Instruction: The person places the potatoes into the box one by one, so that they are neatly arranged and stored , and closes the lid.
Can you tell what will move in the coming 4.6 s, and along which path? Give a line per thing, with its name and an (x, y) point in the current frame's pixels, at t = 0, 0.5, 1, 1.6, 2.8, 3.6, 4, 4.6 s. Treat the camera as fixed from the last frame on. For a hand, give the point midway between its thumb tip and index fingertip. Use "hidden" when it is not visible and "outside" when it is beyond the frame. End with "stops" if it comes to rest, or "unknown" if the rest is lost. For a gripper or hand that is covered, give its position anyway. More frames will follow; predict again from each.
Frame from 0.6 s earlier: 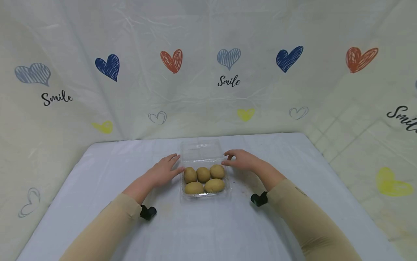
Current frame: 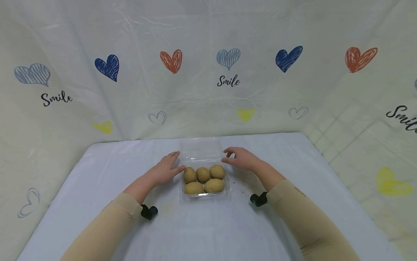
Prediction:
clear plastic box with hinged lid: (203, 170) (203, 172) (204, 177) stops
left hand: (187, 159) (186, 164) (185, 174) (184, 185) (188, 180) stops
right hand: (228, 157) (233, 162) (236, 170) (239, 180) (233, 176) stops

